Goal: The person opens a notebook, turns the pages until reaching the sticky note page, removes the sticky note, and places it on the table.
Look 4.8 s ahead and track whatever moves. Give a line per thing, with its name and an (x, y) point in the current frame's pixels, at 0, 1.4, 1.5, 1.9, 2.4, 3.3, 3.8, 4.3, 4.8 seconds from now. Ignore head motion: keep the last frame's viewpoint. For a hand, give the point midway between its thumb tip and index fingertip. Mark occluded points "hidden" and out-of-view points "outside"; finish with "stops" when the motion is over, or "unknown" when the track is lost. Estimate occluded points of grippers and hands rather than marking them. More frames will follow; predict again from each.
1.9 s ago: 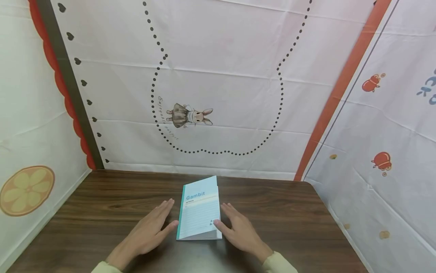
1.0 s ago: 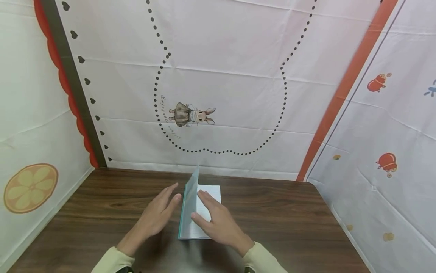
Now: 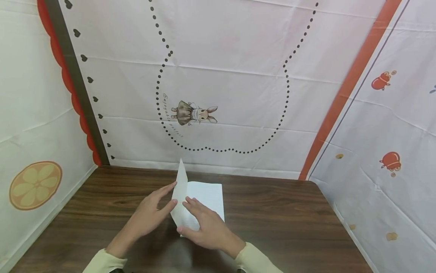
light blue notebook: (192, 203) (185, 208) (185, 209) (184, 209) (184, 209) (184, 209) (183, 208) (183, 204) (183, 204)
left hand: (173, 192) (147, 222) (147, 225) (149, 228) unknown
right hand: (178, 215) (209, 222) (209, 222) (209, 225) (214, 226) stops

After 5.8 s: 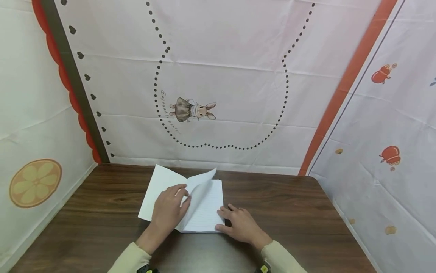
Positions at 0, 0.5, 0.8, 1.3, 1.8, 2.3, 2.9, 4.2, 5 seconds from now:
left hand: (185, 197) (152, 203) (141, 214) (138, 224) (141, 213) (149, 221) unknown

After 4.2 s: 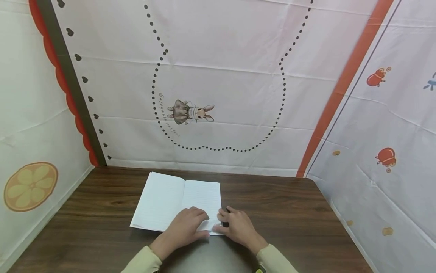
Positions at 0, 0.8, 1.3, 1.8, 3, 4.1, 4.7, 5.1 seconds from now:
left hand: (206, 228) (205, 223) (198, 212) (164, 204) (150, 222) (149, 224) (185, 208) (209, 227)

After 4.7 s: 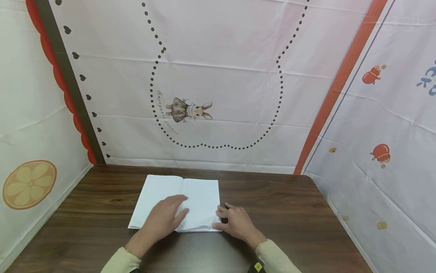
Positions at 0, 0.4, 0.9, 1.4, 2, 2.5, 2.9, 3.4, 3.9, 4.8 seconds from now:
left hand: (184, 205) (208, 224) (205, 217) (198, 207) (173, 201) (145, 214) (140, 219) (142, 213) (153, 219) (151, 219)

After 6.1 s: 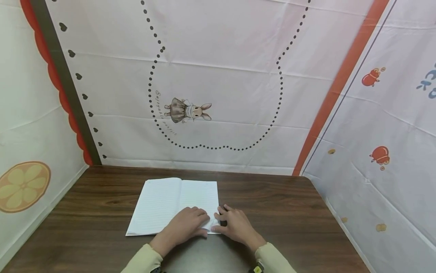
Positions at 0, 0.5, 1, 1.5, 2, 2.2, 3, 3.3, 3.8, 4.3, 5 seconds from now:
left hand: (205, 228) (205, 221) (203, 215) (187, 200) (149, 204) (143, 211) (143, 216) (148, 222) stops
right hand: (210, 222) (210, 220) (212, 216) (211, 221) (210, 222) (210, 222) (210, 223) (210, 223) (211, 223) (209, 216) (192, 210)

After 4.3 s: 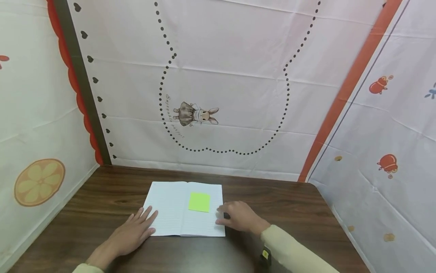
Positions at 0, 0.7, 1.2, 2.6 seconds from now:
neon green sticky note: (200, 202) (196, 201) (195, 200) (241, 207)
right hand: (214, 218) (197, 212) (196, 206) (242, 210)

